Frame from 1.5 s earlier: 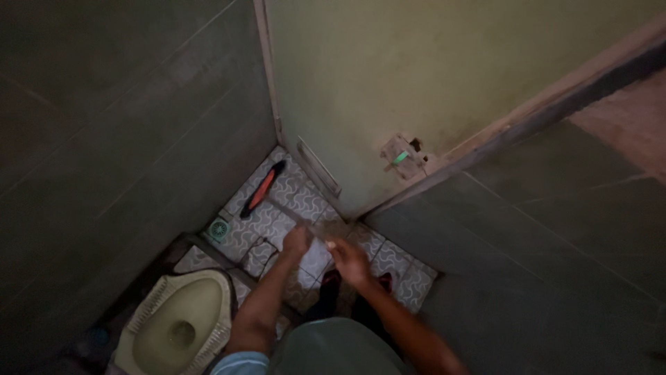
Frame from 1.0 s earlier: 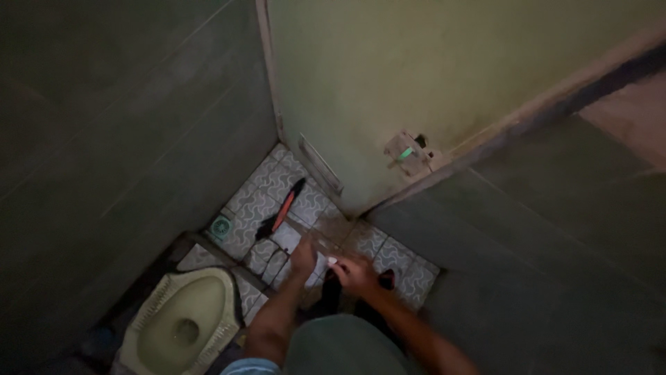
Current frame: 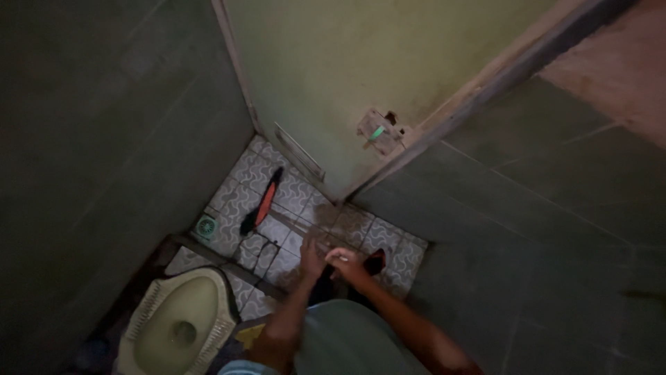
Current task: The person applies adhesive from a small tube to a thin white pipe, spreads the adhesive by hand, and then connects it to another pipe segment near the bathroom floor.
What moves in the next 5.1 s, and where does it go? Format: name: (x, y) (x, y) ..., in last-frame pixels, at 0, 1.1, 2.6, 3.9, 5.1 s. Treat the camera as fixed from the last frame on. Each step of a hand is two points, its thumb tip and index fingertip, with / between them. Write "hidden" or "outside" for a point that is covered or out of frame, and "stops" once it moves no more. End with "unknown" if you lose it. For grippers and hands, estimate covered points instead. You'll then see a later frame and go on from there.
broom with orange head and black bristles: (266, 204) (267, 200) (269, 201) (245, 202) (271, 220)
left hand: (327, 246)/(318, 227) (322, 241)/(321, 231) (318, 237)/(319, 227) (313, 242)/(304, 231) (313, 248)/(313, 237)
right hand: (330, 259)/(327, 260) (332, 256)/(333, 248) (341, 255)/(336, 244) (315, 261)/(310, 249) (340, 265)/(335, 256)

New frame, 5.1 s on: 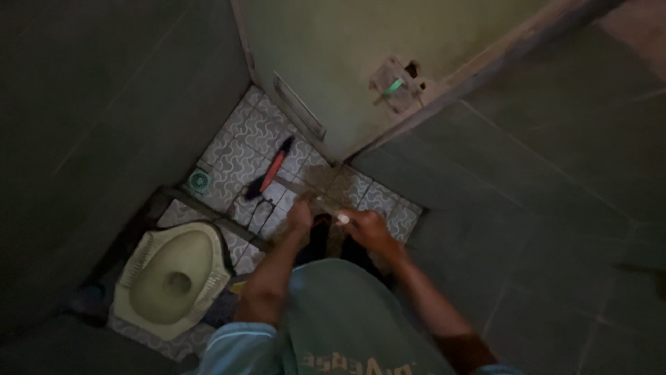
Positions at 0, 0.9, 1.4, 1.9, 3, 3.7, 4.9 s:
broom with orange head and black bristles: (273, 172) (277, 161) (261, 134) (277, 159) (269, 160) (274, 154) (241, 122)
left hand: (314, 204)/(315, 193) (308, 195)/(312, 183) (300, 185)/(299, 174) (300, 186)/(303, 180) (306, 198)/(311, 192) (307, 196)/(306, 176) (295, 182)/(297, 172)
right hand: (344, 222)/(339, 213) (330, 217)/(330, 209) (332, 212)/(331, 200) (324, 208)/(319, 201) (340, 230)/(339, 218) (319, 217)/(314, 206) (332, 215)/(331, 203)

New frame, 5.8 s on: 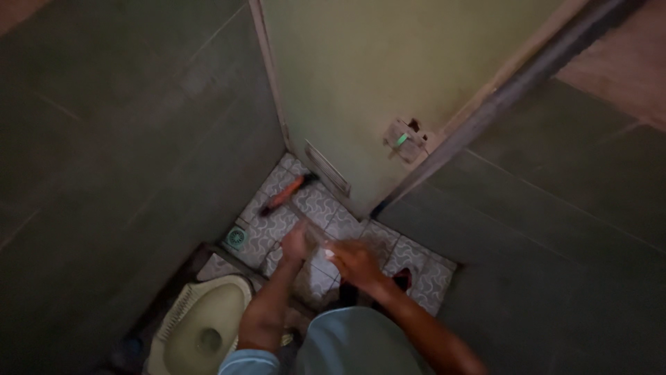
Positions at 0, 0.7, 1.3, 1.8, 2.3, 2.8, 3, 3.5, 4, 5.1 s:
broom with orange head and black bristles: (287, 194) (300, 229) (283, 199) (281, 198) (285, 201) (302, 222) (306, 225) (280, 201) (280, 211) (284, 200)
left hand: (311, 233)/(309, 220) (330, 252)/(333, 242) (318, 244)/(319, 233) (316, 244)/(318, 227) (328, 242)/(322, 228) (324, 246)/(321, 236) (329, 251)/(324, 242) (318, 245)/(315, 233) (316, 244)/(305, 226) (312, 232)/(308, 221)
right hand: (329, 258)/(328, 247) (355, 266)/(356, 255) (343, 270)/(342, 262) (333, 267)/(329, 258) (342, 252)/(340, 250) (336, 260)/(336, 250) (336, 264)/(336, 254) (335, 262)/(334, 252) (323, 262)/(319, 251) (325, 244)/(322, 231)

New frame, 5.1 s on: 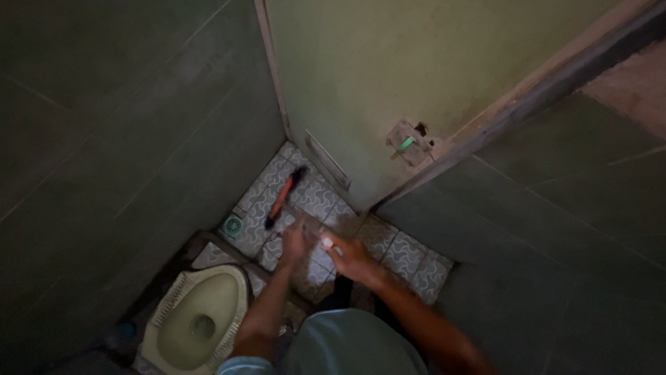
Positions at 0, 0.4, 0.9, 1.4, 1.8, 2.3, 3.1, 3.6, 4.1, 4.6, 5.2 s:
broom with orange head and black bristles: (283, 198) (272, 183) (318, 216) (266, 185) (299, 217) (257, 180) (314, 237) (284, 212) (271, 214) (303, 222) (279, 196)
left hand: (312, 230)/(308, 219) (318, 235)/(310, 215) (330, 232)/(331, 220) (298, 223)/(300, 214) (336, 239)/(342, 232) (324, 235)/(326, 223) (346, 255)/(346, 247) (312, 237)/(309, 229) (304, 229)/(314, 235) (334, 225)/(339, 234) (311, 226)/(313, 228)
right hand: (325, 247)/(322, 233) (324, 248)/(320, 241) (338, 246)/(337, 235) (322, 253)/(320, 240) (361, 254)/(361, 245) (356, 263)/(360, 255) (353, 273)/(359, 268) (325, 269)/(334, 264) (322, 260)/(327, 253) (352, 252)/(356, 248) (328, 256)/(333, 248)

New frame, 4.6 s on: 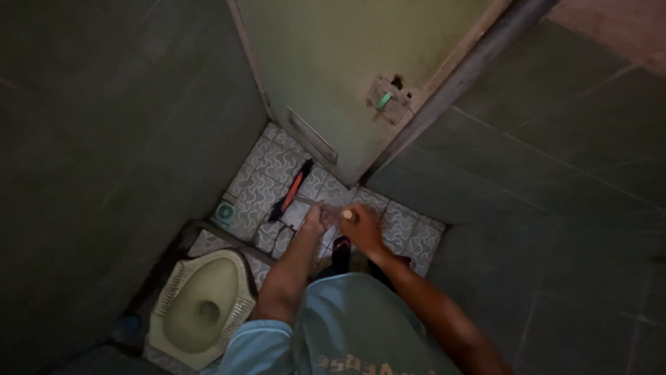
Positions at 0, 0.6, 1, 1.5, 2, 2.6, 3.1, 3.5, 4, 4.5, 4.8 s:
broom with orange head and black bristles: (292, 193) (265, 170) (268, 171) (286, 184) (282, 181) (262, 183) (303, 196) (272, 177) (264, 186) (288, 198) (254, 176)
left hand: (325, 196)/(330, 203) (301, 198)/(303, 200) (308, 200)/(316, 199) (329, 197)/(329, 202) (317, 197)/(323, 199) (292, 206)/(310, 205) (352, 212)/(363, 215) (329, 211)/(338, 215) (311, 214)/(311, 210) (345, 227)/(341, 215) (322, 217)/(317, 202)
right hand: (343, 216)/(346, 212) (320, 224)/(325, 216) (327, 223)/(329, 221) (339, 216)/(340, 211) (330, 226)/(331, 221) (306, 237)/(304, 226) (365, 236)/(363, 229) (352, 244)/(349, 233) (319, 229)/(320, 220) (367, 241)/(369, 235) (351, 234)/(352, 226)

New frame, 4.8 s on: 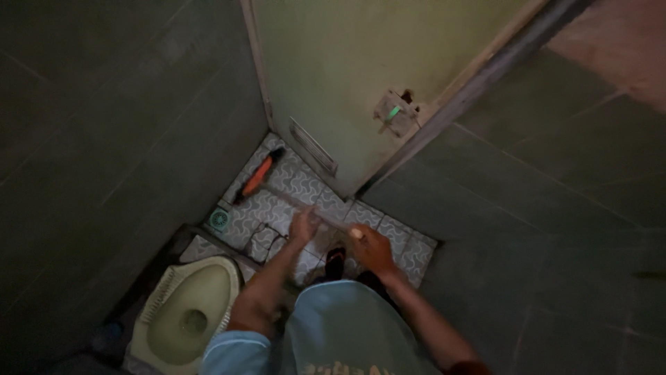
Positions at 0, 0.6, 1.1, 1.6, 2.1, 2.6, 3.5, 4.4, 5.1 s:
broom with orange head and black bristles: (258, 177) (293, 206) (271, 187) (271, 197) (296, 199) (260, 149) (318, 202) (356, 206) (296, 175)
left hand: (322, 221)/(318, 206) (335, 222)/(333, 215) (321, 216)/(320, 207) (324, 216)/(327, 212) (340, 225)/(346, 216) (312, 194)/(318, 186) (316, 173)/(311, 165) (319, 258)/(312, 261) (294, 275)/(292, 277)
right hand: (352, 236)/(354, 229) (346, 231)/(346, 223) (347, 229)/(348, 218) (347, 225)/(346, 216) (373, 232)/(371, 222) (340, 210)/(341, 201) (313, 162)/(308, 149) (330, 238)/(321, 239) (299, 231)/(295, 233)

